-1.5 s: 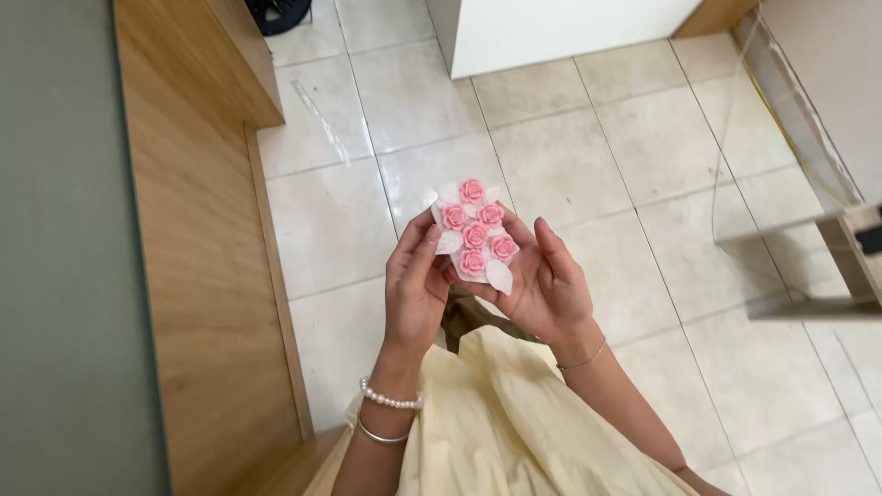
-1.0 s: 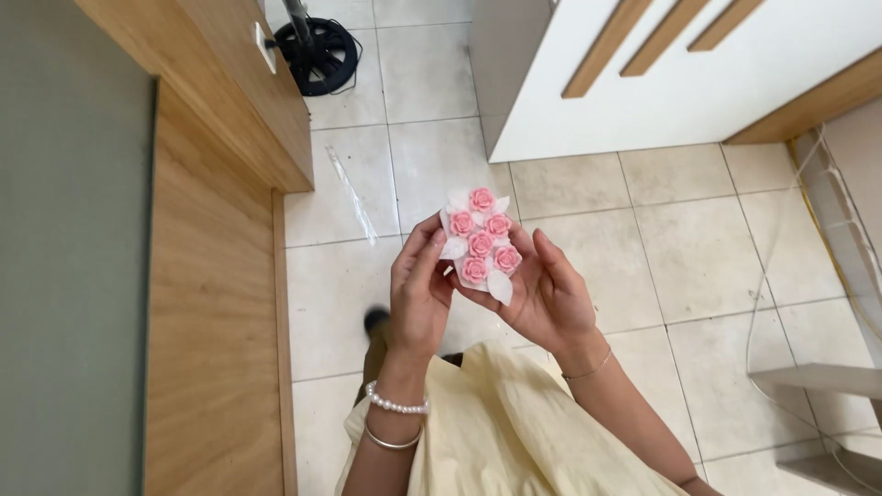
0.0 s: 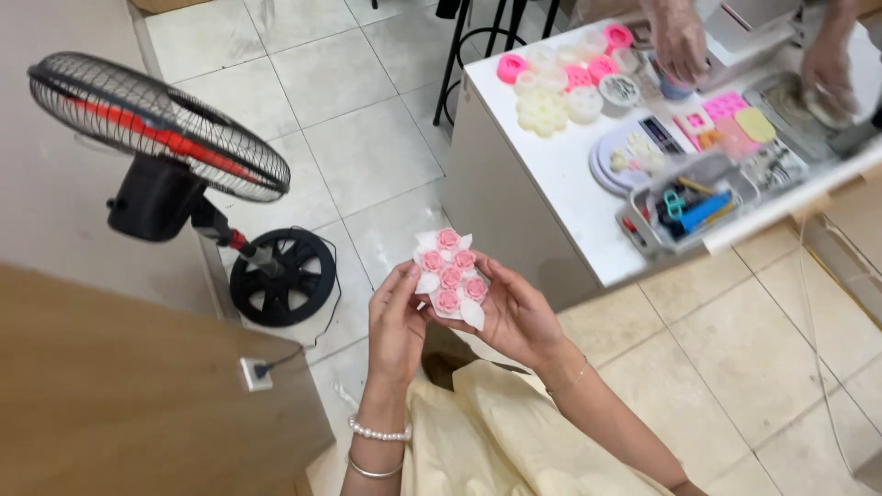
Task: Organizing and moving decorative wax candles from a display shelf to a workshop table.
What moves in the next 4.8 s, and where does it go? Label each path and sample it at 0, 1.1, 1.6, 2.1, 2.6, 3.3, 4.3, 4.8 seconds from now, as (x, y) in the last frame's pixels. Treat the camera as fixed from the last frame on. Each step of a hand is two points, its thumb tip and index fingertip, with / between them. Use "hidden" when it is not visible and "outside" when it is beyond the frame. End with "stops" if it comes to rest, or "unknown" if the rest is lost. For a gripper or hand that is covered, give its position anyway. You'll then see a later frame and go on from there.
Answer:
white wax plaque with pink roses: (451, 277) outside outside outside outside outside outside outside
left hand: (409, 271)/(426, 262) outside outside outside outside outside outside outside
right hand: (496, 263)/(457, 252) outside outside outside outside outside outside outside

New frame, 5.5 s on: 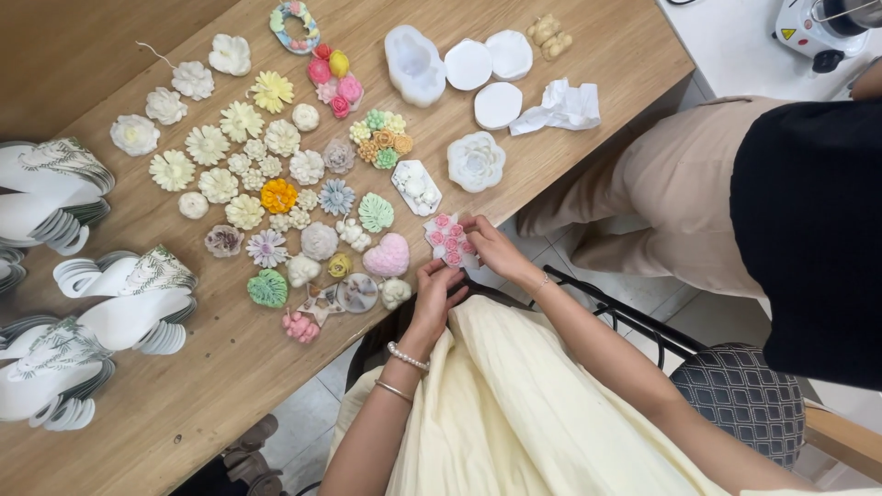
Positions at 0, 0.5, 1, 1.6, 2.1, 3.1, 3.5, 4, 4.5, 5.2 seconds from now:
white wax plaque with pink roses: (449, 238) (447, 236) (446, 238) (445, 237) (470, 240) (470, 240) hidden hidden hidden hidden
left hand: (451, 267)/(442, 261) (435, 263)/(445, 260) (426, 258)/(434, 257) (418, 262)/(426, 258) (439, 296)/(442, 286) outside outside outside outside outside
right hand: (471, 233)/(461, 226) (471, 230)/(463, 232) (469, 228)/(465, 233) (466, 228)/(462, 233) (493, 225)/(482, 223) outside outside outside outside outside

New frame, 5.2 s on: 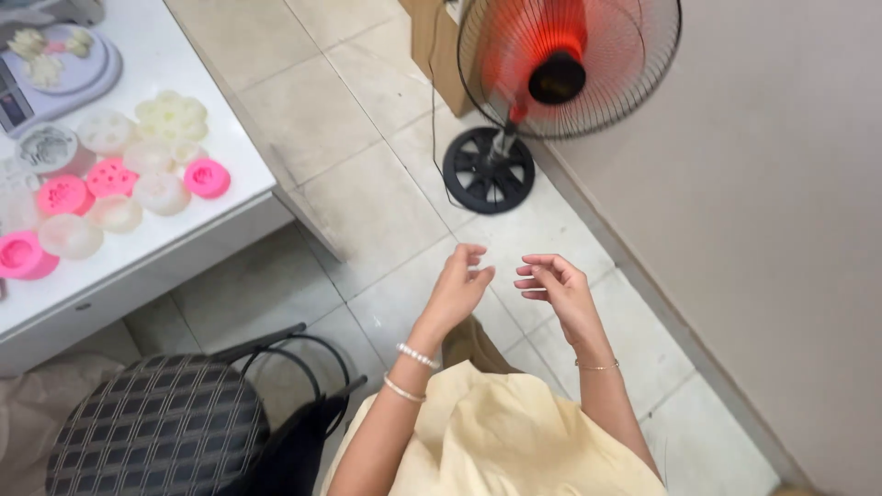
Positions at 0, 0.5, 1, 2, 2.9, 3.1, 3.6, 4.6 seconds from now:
left hand: (493, 266)/(482, 246) (405, 162)/(391, 155) outside outside outside outside outside outside
right hand: (537, 263)/(526, 257) (444, 121)/(434, 126) outside outside outside outside outside outside

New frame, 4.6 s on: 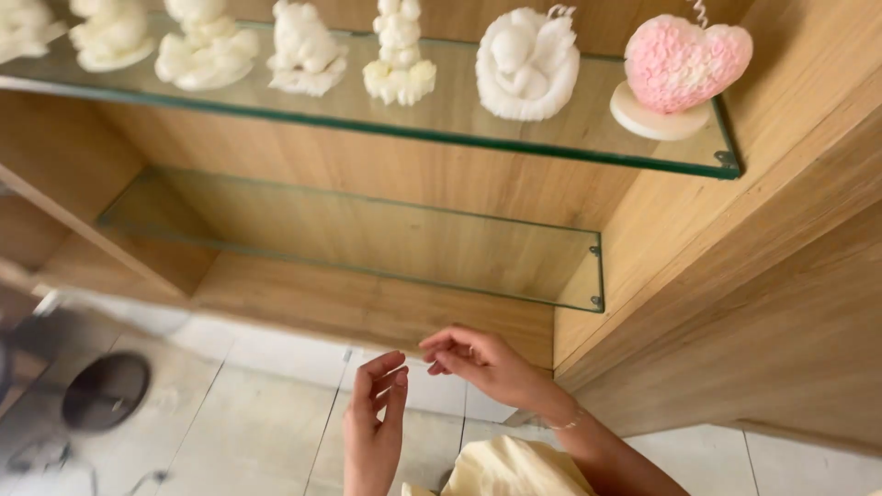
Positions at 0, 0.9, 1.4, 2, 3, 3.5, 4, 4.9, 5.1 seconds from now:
round white sleeping angel candle: (528, 65) (549, 80) (556, 71) (552, 154) (553, 333) (535, 412) outside outside outside
left hand: (400, 380)/(398, 361) (496, 102)/outside (499, 106)/outside (479, 144)/(416, 44) (407, 284)/(417, 233) (397, 316)/(413, 304) outside/(517, 363) outside outside
right hand: (439, 360)/(426, 355) (556, 87)/(585, 17) (540, 104)/(579, 5) (499, 202)/(546, 121) (558, 294)/(525, 238) (524, 350)/(475, 297) outside/(618, 443) outside outside

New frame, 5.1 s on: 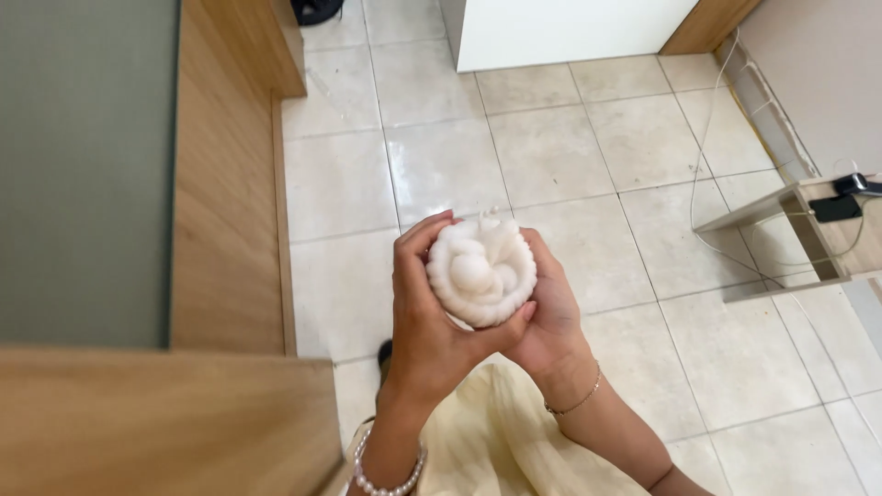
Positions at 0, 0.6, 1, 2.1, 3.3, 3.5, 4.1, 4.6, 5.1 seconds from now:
round white sleeping angel candle: (481, 270) (379, 6) outside outside outside outside outside outside outside
left hand: (533, 308)/(448, 220) (416, 16)/outside outside outside outside outside outside outside outside
right hand: (522, 228)/(470, 224) (409, 2)/outside outside outside outside outside outside outside outside

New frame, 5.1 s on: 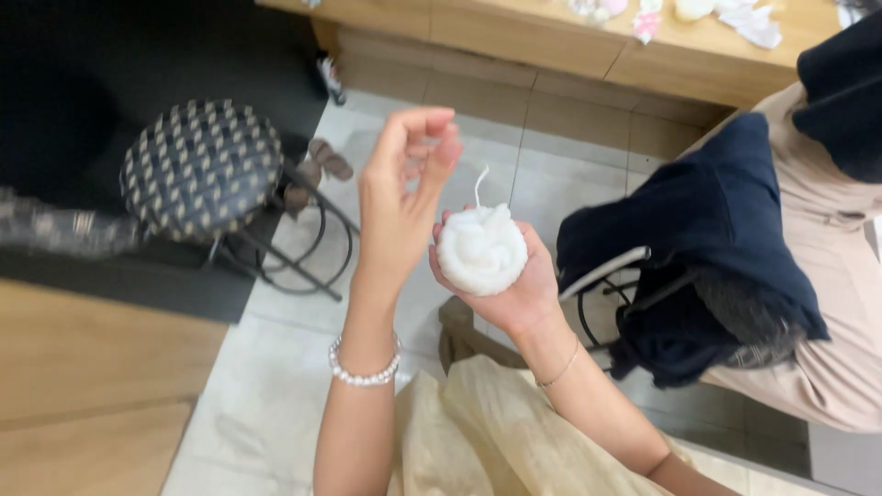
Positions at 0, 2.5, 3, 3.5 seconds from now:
round white sleeping angel candle: (481, 249) hidden hidden outside

